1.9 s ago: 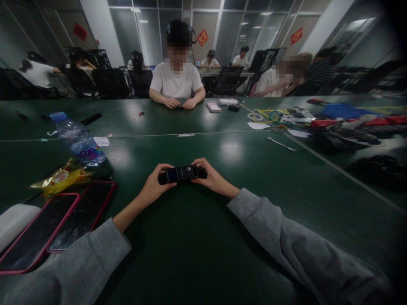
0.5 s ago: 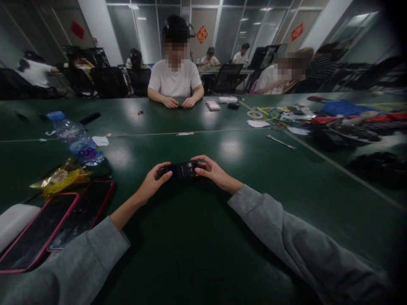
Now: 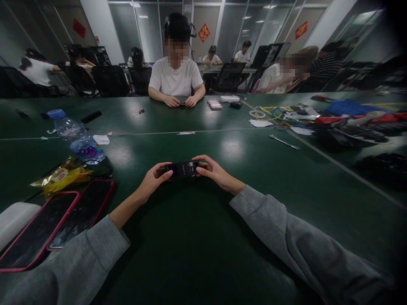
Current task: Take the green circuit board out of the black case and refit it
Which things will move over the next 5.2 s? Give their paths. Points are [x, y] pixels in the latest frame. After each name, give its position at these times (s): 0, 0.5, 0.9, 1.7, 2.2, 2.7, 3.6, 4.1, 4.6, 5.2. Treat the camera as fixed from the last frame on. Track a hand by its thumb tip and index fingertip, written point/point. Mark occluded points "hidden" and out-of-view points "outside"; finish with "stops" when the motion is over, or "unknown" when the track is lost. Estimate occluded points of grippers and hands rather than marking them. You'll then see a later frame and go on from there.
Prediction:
black plastic case: [184, 170] [186, 172] [187, 173] [186, 171] [190, 159] [207, 145] [207, 144] [206, 145] [202, 148] [188, 165]
right hand: [198, 170]/[194, 161] [194, 183]/[191, 163] [192, 183]/[190, 166] [192, 182]/[190, 162] [198, 171]/[197, 157] [212, 153]/[209, 153] [213, 151]/[205, 154] [212, 152]/[205, 153] [208, 157]/[207, 152] [196, 175]/[194, 159]

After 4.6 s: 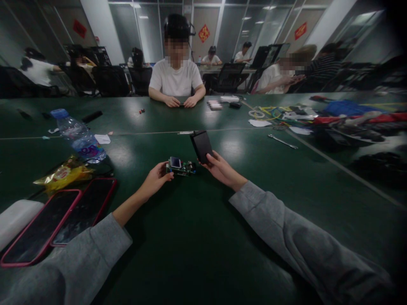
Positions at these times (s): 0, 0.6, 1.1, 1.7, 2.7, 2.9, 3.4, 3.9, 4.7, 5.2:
black plastic case: [202, 147] [188, 164] [187, 166] [185, 171] [184, 172] [185, 173] [184, 172] [185, 171] stops
green circuit board: [181, 167] [177, 173] [177, 175] hidden hidden hidden hidden hidden hidden hidden
right hand: [208, 156]/[206, 151] [196, 173]/[194, 158] [194, 176]/[192, 160] [193, 177]/[189, 162] [196, 174]/[191, 161] [196, 172]/[190, 162] [197, 167]/[192, 163] [198, 165]/[193, 162] [197, 166]/[191, 164] [193, 181]/[191, 162]

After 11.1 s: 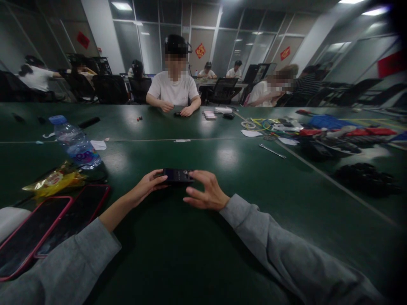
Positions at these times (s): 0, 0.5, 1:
right hand: [186, 201]/[181, 185] [183, 185]/[186, 162] [192, 171]/[188, 164]

